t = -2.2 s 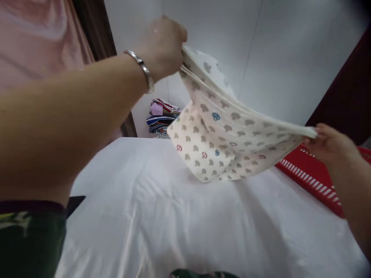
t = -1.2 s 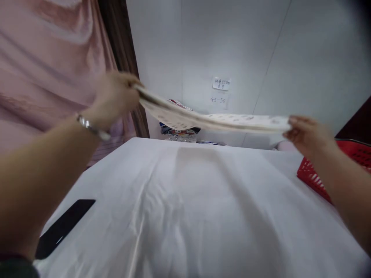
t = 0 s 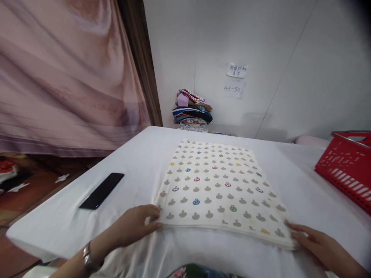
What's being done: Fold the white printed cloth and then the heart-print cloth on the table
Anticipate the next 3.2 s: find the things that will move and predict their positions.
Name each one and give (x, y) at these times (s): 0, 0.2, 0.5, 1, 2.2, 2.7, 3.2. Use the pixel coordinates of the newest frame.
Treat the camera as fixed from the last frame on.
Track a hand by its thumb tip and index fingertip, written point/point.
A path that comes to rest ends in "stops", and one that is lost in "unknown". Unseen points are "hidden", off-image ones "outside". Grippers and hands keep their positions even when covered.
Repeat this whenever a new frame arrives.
white mushroom-print cloth: (217, 181) (216, 181) (213, 182) (212, 180) (209, 176) stops
left hand: (158, 221)/(162, 217) (168, 179)/(168, 182) (180, 145)/(181, 142) (184, 142)/(184, 140) (189, 150)/(185, 145) stops
right hand: (295, 230)/(292, 226) (274, 204)/(272, 198) (240, 192)/(239, 180) (241, 195)/(239, 180) (240, 171)/(240, 164) (240, 152)/(242, 150) unknown

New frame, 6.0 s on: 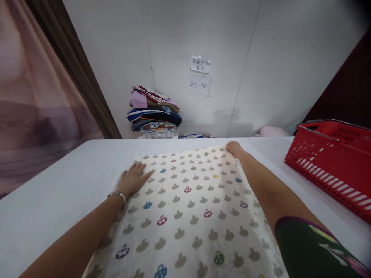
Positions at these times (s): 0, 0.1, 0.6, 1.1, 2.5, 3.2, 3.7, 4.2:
white mushroom-print cloth: (184, 205) (184, 204) (185, 206) (184, 205) (184, 208) (180, 229) (181, 230) (186, 227)
left hand: (150, 173)/(146, 165) (150, 173)/(146, 165) (150, 173)/(145, 165) (150, 173)/(147, 165) (140, 177)/(142, 168) outside outside outside
right hand: (223, 147)/(223, 146) (223, 148)/(225, 148) (227, 153)/(226, 149) (218, 158)/(220, 154) (247, 199)/(247, 184) (311, 250)/(301, 241) (289, 250)/(287, 230) (293, 256)/(292, 231)

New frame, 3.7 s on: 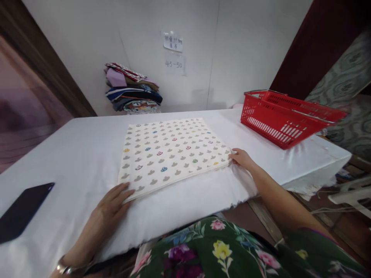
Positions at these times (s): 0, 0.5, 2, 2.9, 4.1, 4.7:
left hand: (130, 202)/(134, 191) (124, 204)/(132, 190) (175, 184)/(176, 181) (178, 184)/(182, 183) (174, 186)/(172, 188) (150, 193)/(153, 192)
right hand: (229, 155)/(231, 150) (230, 156)/(232, 148) (196, 170)/(191, 169) (194, 175)/(189, 172) (191, 178)/(183, 174) (182, 183)/(176, 182)

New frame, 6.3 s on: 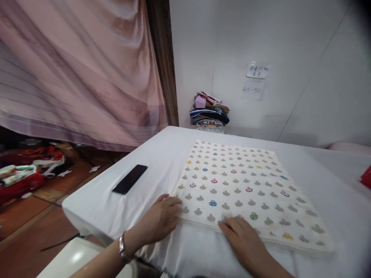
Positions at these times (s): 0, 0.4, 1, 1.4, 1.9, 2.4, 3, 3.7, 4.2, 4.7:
white mushroom-print cloth: (235, 183) (234, 183) (231, 177) (230, 176) (229, 176) (228, 176) (228, 180) (226, 177) stops
right hand: (229, 231)/(219, 224) (227, 231)/(220, 225) (232, 230)/(228, 223) (306, 244)/(299, 233) (321, 223)/(324, 230) (318, 222)/(324, 228) (323, 234)/(329, 241) (286, 202)/(288, 191) (266, 167)/(269, 156) (266, 163)/(267, 161)

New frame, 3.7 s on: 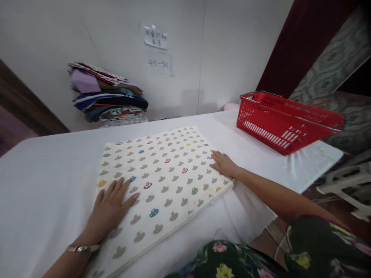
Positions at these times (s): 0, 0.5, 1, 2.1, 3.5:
white mushroom-print cloth: (162, 175) (162, 174) (163, 174) (171, 180) (172, 176)
left hand: (133, 196)/(130, 181) (126, 166)/(120, 159) (120, 163)/(123, 159) unknown
right hand: (211, 165)/(211, 156) (192, 145)/(192, 134) (193, 141)/(193, 138) (196, 128)/(197, 126) (196, 145)/(197, 140)

